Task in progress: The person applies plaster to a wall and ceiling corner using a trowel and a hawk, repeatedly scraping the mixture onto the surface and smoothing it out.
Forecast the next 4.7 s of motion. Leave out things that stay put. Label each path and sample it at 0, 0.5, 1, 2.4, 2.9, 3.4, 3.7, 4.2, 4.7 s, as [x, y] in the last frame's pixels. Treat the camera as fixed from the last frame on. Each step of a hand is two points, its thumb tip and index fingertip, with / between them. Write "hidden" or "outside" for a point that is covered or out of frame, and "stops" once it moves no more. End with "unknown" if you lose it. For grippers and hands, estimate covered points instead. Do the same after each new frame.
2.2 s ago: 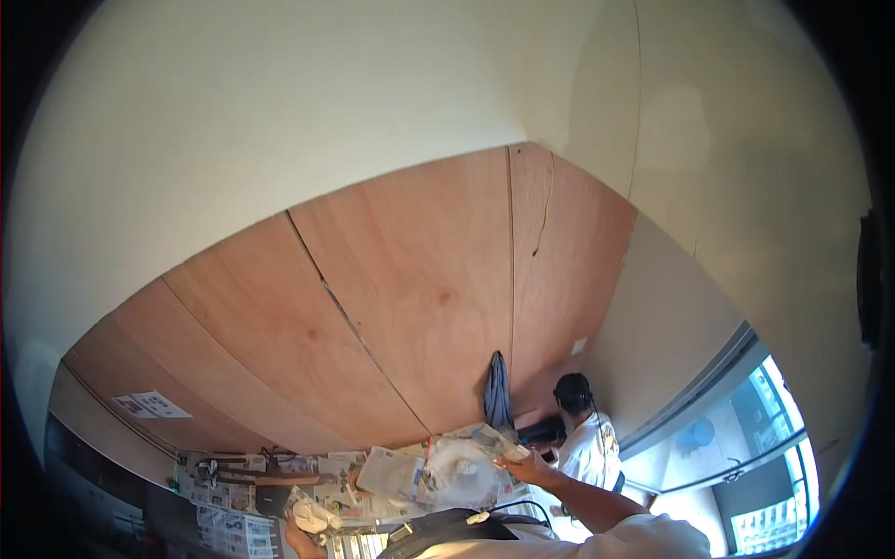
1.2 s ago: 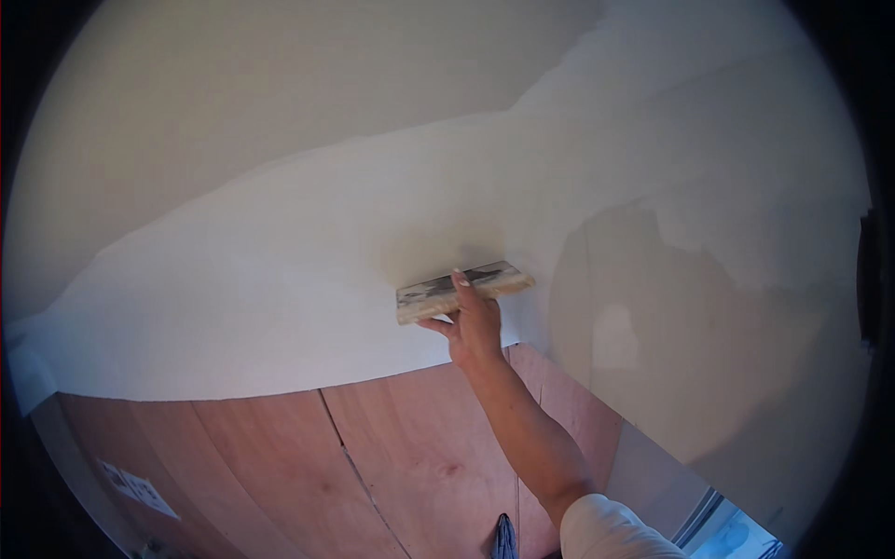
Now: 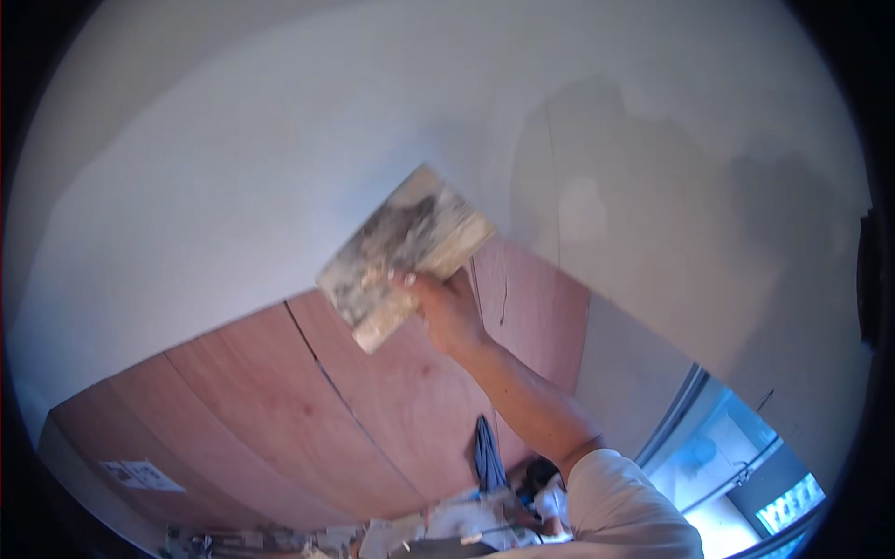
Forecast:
wide plastering blade with wooden grip: [403, 256] [444, 460] [383, 460] [390, 459] [355, 473] [350, 525] [340, 526] [348, 533] [343, 534]
small dark metal scraper: hidden outside [348, 527] [379, 486] [373, 487] [363, 456] [349, 479] [349, 506] [363, 495]
left hand: [291, 526]/[301, 524] outside/[288, 556] [340, 529]/[345, 517] [349, 498]/[364, 479] [335, 512]/[349, 490] [302, 531]/[296, 518] [290, 531]/[285, 518] [293, 535]/[296, 523] [286, 540]/[291, 528]
right hand: [401, 273]/[402, 255] [453, 459]/[447, 455] [403, 466]/[396, 457] [421, 519]/[417, 516] [406, 481]/[398, 485] [392, 442]/[383, 448] [375, 471]/[367, 472] [385, 506]/[362, 501] [404, 491]/[376, 490]

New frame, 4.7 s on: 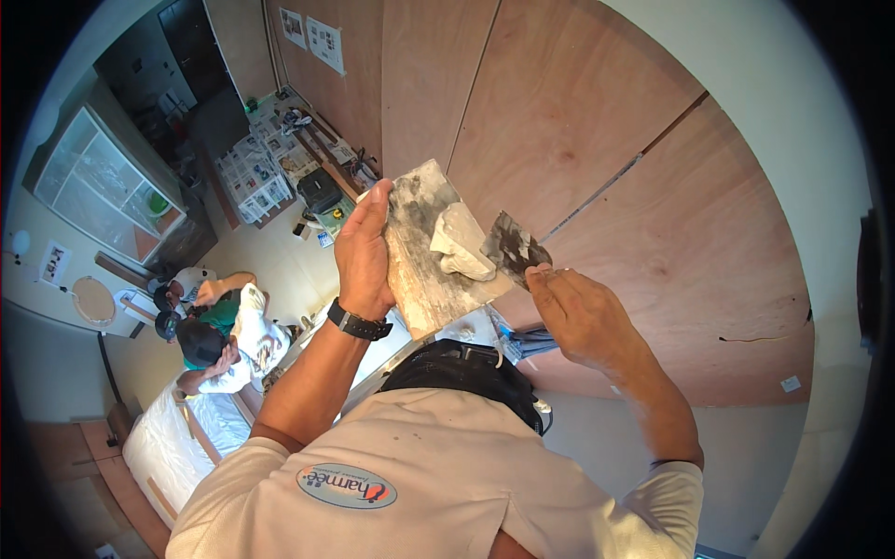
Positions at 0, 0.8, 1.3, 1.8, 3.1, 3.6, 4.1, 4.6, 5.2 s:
wide plastering blade with wooden grip: [438, 249] [439, 250] [430, 248] [401, 181] [398, 239] [397, 242] [365, 236] [363, 209] [374, 208]
small dark metal scraper: [517, 252] [539, 304] [536, 241] [443, 256] [504, 236] [491, 245] [576, 224] hidden hidden
left hand: [378, 189]/[398, 183] [368, 190]/[394, 179] [336, 195]/[405, 180] [360, 203]/[396, 178] [367, 191]/[375, 181] [375, 188]/[381, 183] [326, 200]/[343, 193] [328, 202]/[341, 195] [338, 193]/[351, 187]
right hand: [550, 302]/[539, 270] [538, 304]/[534, 280] [560, 195]/[541, 175] [436, 196]/[419, 193] [513, 277]/[496, 272] [495, 288]/[482, 280] [604, 246]/[599, 216] unknown

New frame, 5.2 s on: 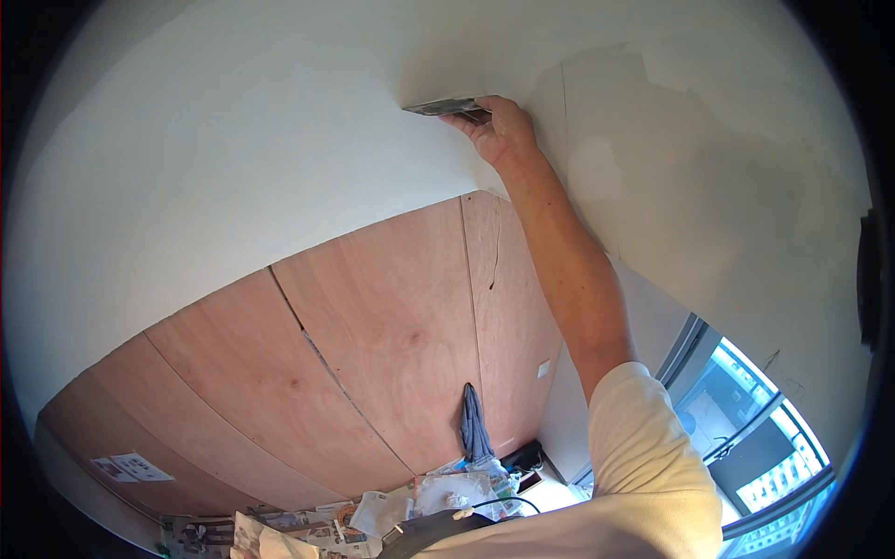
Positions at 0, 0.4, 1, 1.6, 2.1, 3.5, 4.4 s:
wide plastering blade with wooden grip: [271, 542] [270, 538] [268, 537] [274, 541] [261, 518] [299, 484] [294, 484]
small dark metal scraper: [449, 108] [451, 57] outside [453, 145] [464, 36] [388, 429] [350, 431]
left hand: [249, 555]/[251, 546] [250, 552]/[262, 539] [244, 551]/[257, 543] [271, 552]/[252, 535] [262, 545]/[257, 533] [250, 478]/[272, 455] [248, 485]/[266, 458]
right hand: [479, 97]/[469, 91] [486, 36]/[472, 31] [621, 8]/outside [479, 137]/[471, 132] [500, 29]/[487, 23] [421, 431]/[388, 430] [387, 428]/[345, 428]

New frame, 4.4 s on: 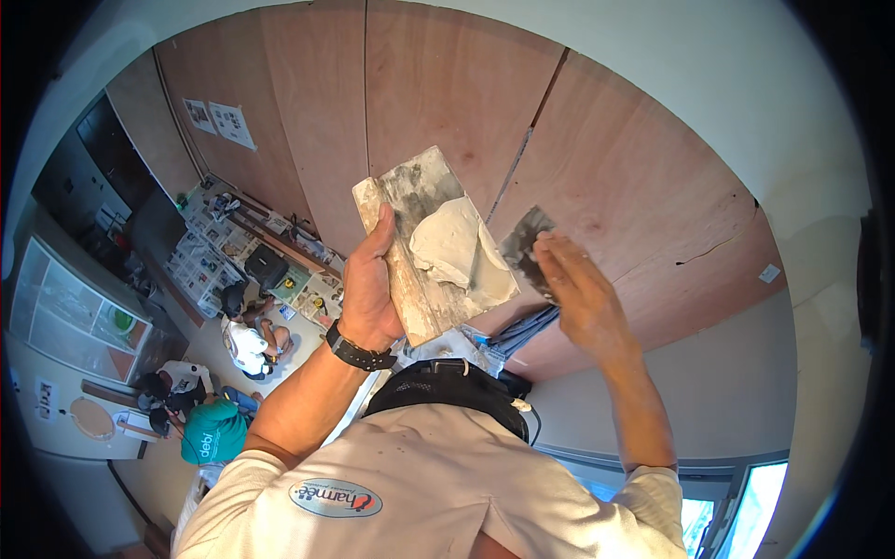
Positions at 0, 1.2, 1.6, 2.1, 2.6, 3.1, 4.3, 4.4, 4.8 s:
wide plastering blade with wooden grip: [435, 245] [445, 259] [401, 246] [345, 241] [340, 241] [337, 247] [342, 245] [333, 249] [319, 256]
small dark metal scraper: [534, 252] [521, 306] [603, 244] [815, 190] [828, 139] [768, 163] hidden [830, 137] [758, 168]
left hand: [384, 204]/[433, 196] [433, 203]/[460, 218] [375, 203]/[409, 204] [341, 268]/[337, 231] [336, 265]/[331, 236] [317, 251]/[328, 227] [329, 260]/[326, 227] [323, 263]/[321, 227] [300, 266]/[301, 229]
right hand: [563, 282]/[539, 246] [540, 328]/[522, 307] [609, 271]/[604, 247] [804, 216]/[825, 192] [820, 159]/[833, 131] [763, 184]/[772, 155] unknown

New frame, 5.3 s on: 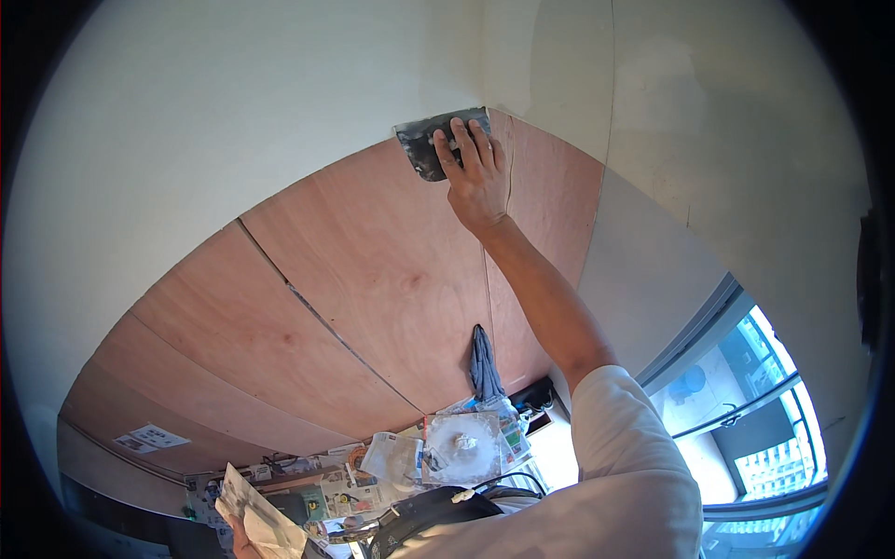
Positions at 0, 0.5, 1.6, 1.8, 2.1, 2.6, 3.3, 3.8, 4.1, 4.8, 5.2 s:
wide plastering blade with wooden grip: [263, 517] [267, 525] [264, 537] [264, 540] [267, 538] [307, 431] [306, 437] [312, 441] [320, 440] [318, 422] [304, 431]
small dark metal scraper: [442, 143] [460, 219] [432, 142] [425, 151] [434, 188] [391, 383] [379, 392] [353, 413] [374, 369] [308, 381] [288, 392]
left hand: [251, 524]/[229, 501] [255, 525]/[234, 500] [238, 536]/[232, 514] [234, 541]/[231, 518] [242, 532]/[247, 515] [262, 428]/[282, 401] [267, 440]/[282, 417] [269, 434]/[293, 411] [277, 441]/[295, 416] [285, 436]/[302, 407] [283, 446]/[299, 422]
right hand: [459, 163]/[440, 136] [481, 243]/[466, 210] [433, 165]/[422, 134] [428, 177]/[414, 144] [441, 217]/[435, 187] [424, 418]/[402, 380] [414, 389]/[375, 387] [361, 408]/[350, 411] [391, 369]/[387, 359] [383, 478]/[363, 454] [351, 448]/[340, 422]

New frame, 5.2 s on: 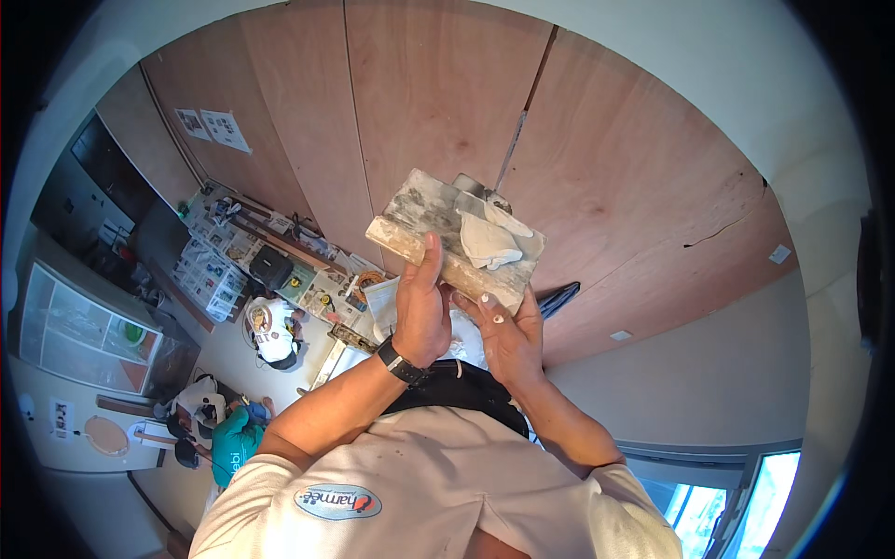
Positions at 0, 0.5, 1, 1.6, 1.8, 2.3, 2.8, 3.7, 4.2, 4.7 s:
wide plastering blade with wooden grip: [456, 240] [474, 231] [473, 228] [454, 252] [472, 266] [498, 243] [481, 238] [539, 281] [545, 293] [559, 257]
small dark metal scraper: [480, 194] [336, 272] [436, 315] [430, 290] [427, 287] [395, 270] [430, 276] [400, 260] [380, 277] [368, 282]
left hand: [424, 235]/[451, 226] [323, 295]/[308, 267] [399, 302]/[408, 283] [404, 256]/[415, 241] [400, 256]/[411, 237] [363, 258]/[377, 232] [401, 257]/[418, 246] [363, 238]/[388, 230] [351, 251]/[375, 243] [342, 262]/[363, 251]
right hand: [490, 295]/[495, 264] [503, 281]/[512, 256] [493, 287]/[506, 267] [488, 305]/[497, 285] [507, 310]/[509, 296] [529, 278]/[536, 264] [496, 299]/[515, 286] [571, 281]/[566, 269] [563, 257]/[533, 256] [566, 229]/[543, 237]

